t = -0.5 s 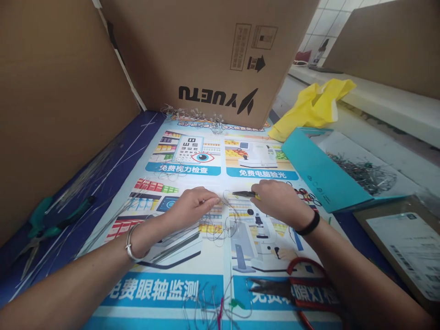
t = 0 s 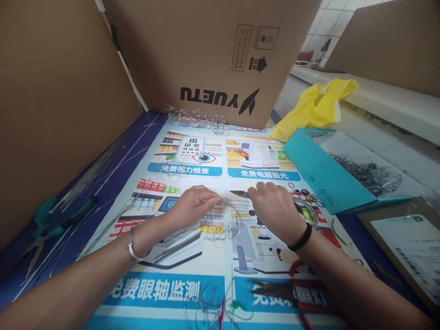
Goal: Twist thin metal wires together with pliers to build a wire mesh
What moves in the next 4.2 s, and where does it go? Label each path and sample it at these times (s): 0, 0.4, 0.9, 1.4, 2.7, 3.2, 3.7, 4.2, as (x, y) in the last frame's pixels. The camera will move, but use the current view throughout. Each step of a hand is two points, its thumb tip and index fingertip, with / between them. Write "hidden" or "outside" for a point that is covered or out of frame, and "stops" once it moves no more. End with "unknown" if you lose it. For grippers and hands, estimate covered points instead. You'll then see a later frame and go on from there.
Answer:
needle-nose pliers with yellow and black handles: (249, 195) (241, 193) (242, 193) (239, 196) (239, 191) (239, 193) (237, 198) (246, 195)
right hand: (259, 197)/(256, 200) (251, 193)/(249, 195) (252, 192)/(248, 191) (250, 194)/(245, 192) (248, 190)/(246, 192) (247, 190)/(245, 191) (244, 195)/(241, 194) (243, 199)/(244, 199)

